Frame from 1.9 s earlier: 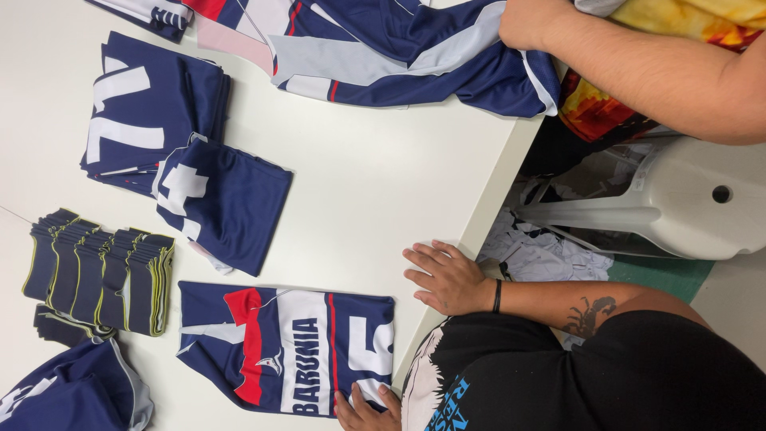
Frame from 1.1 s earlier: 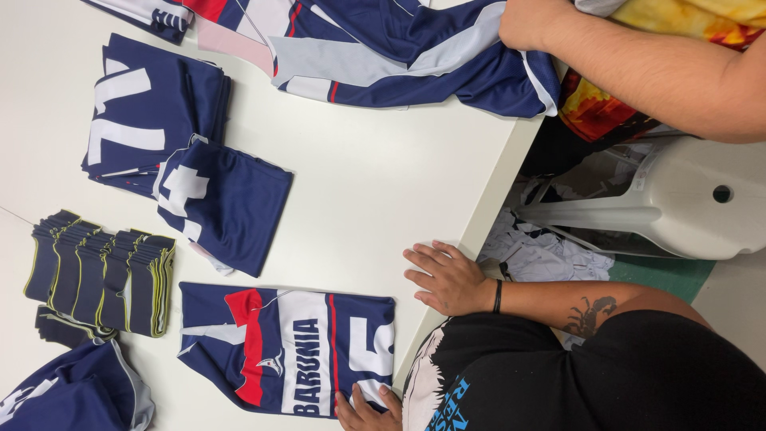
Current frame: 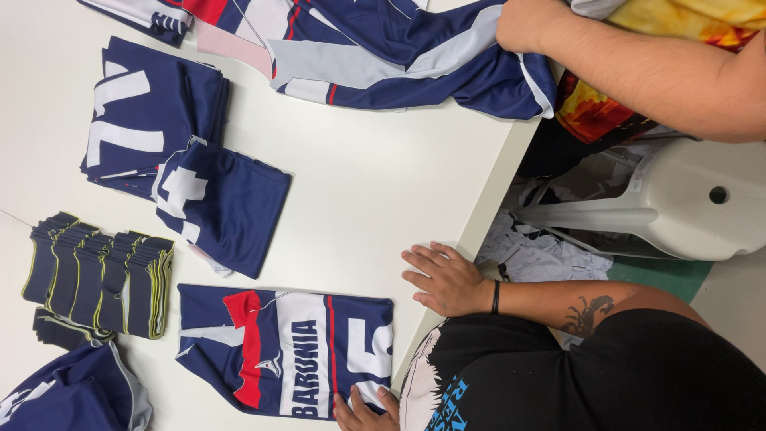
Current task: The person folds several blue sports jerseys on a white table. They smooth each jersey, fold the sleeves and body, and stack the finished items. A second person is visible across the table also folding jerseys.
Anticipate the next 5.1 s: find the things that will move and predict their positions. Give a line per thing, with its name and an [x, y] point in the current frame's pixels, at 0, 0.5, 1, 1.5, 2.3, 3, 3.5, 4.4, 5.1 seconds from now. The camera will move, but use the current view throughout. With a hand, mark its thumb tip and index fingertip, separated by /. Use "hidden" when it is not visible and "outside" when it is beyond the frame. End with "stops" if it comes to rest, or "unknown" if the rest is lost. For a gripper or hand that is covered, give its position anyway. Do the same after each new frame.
navy BARUNIA jersey, number 25: [287, 352] [287, 352] [287, 352] [287, 352] [287, 352] [287, 352] [284, 344] [300, 297] [320, 247]
left hand: [377, 386]/[350, 388] [378, 386]/[351, 388] [377, 387]/[351, 389] [377, 387]/[351, 389] [375, 385]/[350, 386] [372, 382]/[345, 386] [366, 382]/[334, 389] [345, 391]/[329, 386] [379, 345]/[353, 337]
right hand: [416, 299]/[405, 273] [417, 297]/[405, 272] [417, 298]/[405, 273] [418, 299]/[406, 273] [417, 298]/[405, 272] [414, 289]/[395, 263] [412, 272]/[394, 248] [375, 272]/[360, 258] [375, 307]/[351, 270]

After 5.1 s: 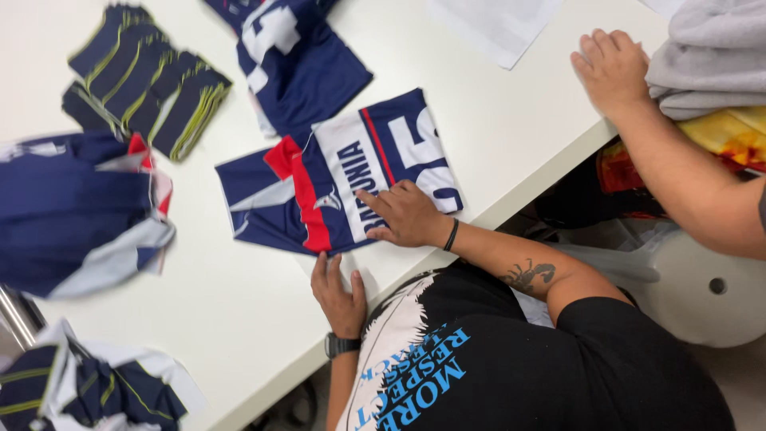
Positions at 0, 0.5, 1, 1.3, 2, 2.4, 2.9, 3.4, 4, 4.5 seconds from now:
navy BARUNIA jersey, number 25: [341, 180] [337, 178] [339, 185] [339, 185] [339, 185] [339, 185] [339, 185] [339, 185] [337, 181] [301, 226]
left hand: [355, 273]/[338, 257] [353, 281]/[326, 265] [353, 293]/[335, 284] [354, 294]/[333, 283] [348, 294]/[326, 281] [355, 292]/[332, 277] [356, 293]/[332, 277] [357, 293]/[334, 277] [385, 255]/[367, 234] [319, 295]/[296, 284]
right hand: [369, 238]/[364, 200] [402, 195]/[403, 156] [475, 197]/[485, 177] [478, 196]/[484, 178] [472, 196]/[475, 180] [475, 194]/[476, 181] [475, 194]/[476, 182] [480, 192]/[480, 181] [475, 191]/[473, 179] [471, 194]/[469, 181]

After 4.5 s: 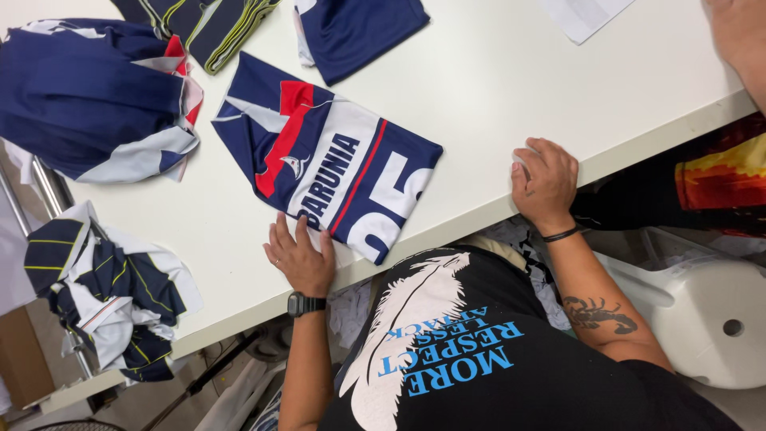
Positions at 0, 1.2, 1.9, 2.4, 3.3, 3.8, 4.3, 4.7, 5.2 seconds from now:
navy BARUNIA jersey, number 25: [329, 163] [363, 173] [383, 210] outside [8, 95] [99, 60] stops
navy jersey, number 24: [359, 30] [359, 30] [359, 30] [359, 30] [359, 30] [359, 30] [359, 30] [359, 30] outside
left hand: [334, 235]/[314, 218] [308, 197]/[263, 196] [340, 219]/[342, 191] outside outside/[20, 42] unknown
right hand: [515, 167]/[516, 153] [338, 104]/[325, 67] [391, 174]/[383, 152] [95, 35]/outside [326, 204]/[327, 173] [326, 204]/[327, 178] [317, 206]/[320, 188] [312, 205]/[312, 195] [368, 39]/[360, 10]

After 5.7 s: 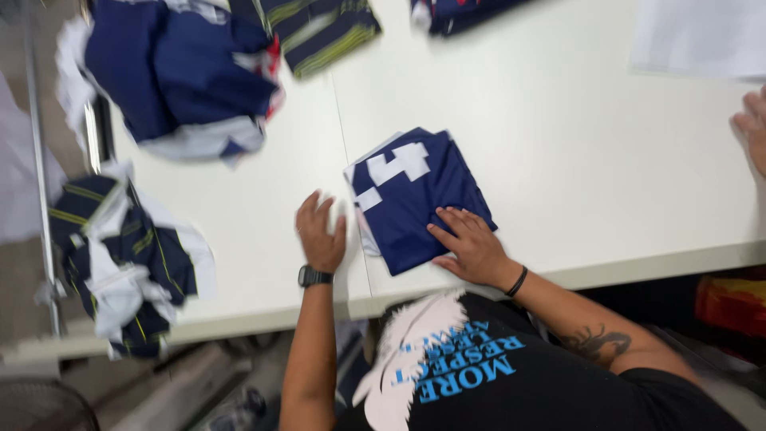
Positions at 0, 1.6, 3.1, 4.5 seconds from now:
navy jersey, number 24: [421, 199] [362, 77] [535, 195] [387, 204]
left hand: [342, 215]/[331, 198] [227, 140]/[212, 131] [430, 251]/[419, 219] [332, 223]/[306, 198]
right hand: [435, 258]/[431, 226] [477, 67]/[471, 65] [603, 193]/[623, 163] [523, 151]/[516, 144]

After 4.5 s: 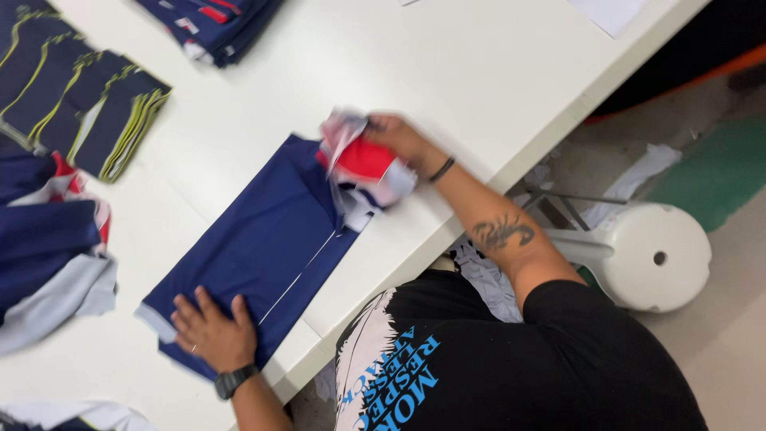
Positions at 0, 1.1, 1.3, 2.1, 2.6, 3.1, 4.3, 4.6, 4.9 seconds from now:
navy jersey, number 24: [278, 245] [311, 219] [309, 221] [336, 237] [336, 235] [308, 237] [296, 226] [287, 245] [282, 247]
left hand: [239, 295]/[197, 288] [207, 324]/[158, 326] [205, 324]/[157, 326] [237, 366]/[233, 365] [241, 363]/[239, 363] [169, 294]/[154, 289] unknown
right hand: [359, 131]/[351, 127] [458, 76]/[463, 52] [442, 67]/[454, 45] [419, 193]/[420, 187] [416, 171]/[421, 173] [364, 104]/[356, 92] [357, 84]/[352, 83] [404, 173]/[398, 153] [396, 173]/[388, 149]

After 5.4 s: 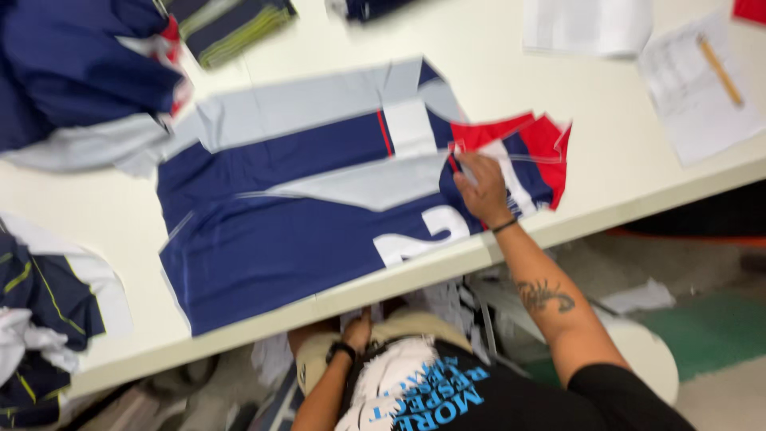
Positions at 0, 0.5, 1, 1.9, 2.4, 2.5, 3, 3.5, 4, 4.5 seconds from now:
navy jersey, number 24: [353, 192] [356, 199] [370, 203] [370, 203] [363, 201] [368, 198] [373, 223] [372, 241] [361, 220] [375, 196]
left hand: [372, 295]/[376, 332] [408, 328]/[410, 322] [357, 323]/[358, 316] [349, 328]/[348, 317] [204, 217]/[196, 207] [208, 212]/[203, 207] [264, 234]/[261, 228] [303, 367]/[295, 356] [234, 278]/[199, 255] [248, 202]/[208, 172]
right hand: [456, 176]/[459, 158] [460, 166]/[462, 152] [575, 153]/[548, 137] [580, 183]/[578, 180] [426, 191]/[429, 180] [421, 187]/[426, 183] [459, 247]/[460, 246] [476, 318]/[474, 308] [465, 201]/[477, 166] [459, 147]/[470, 110]

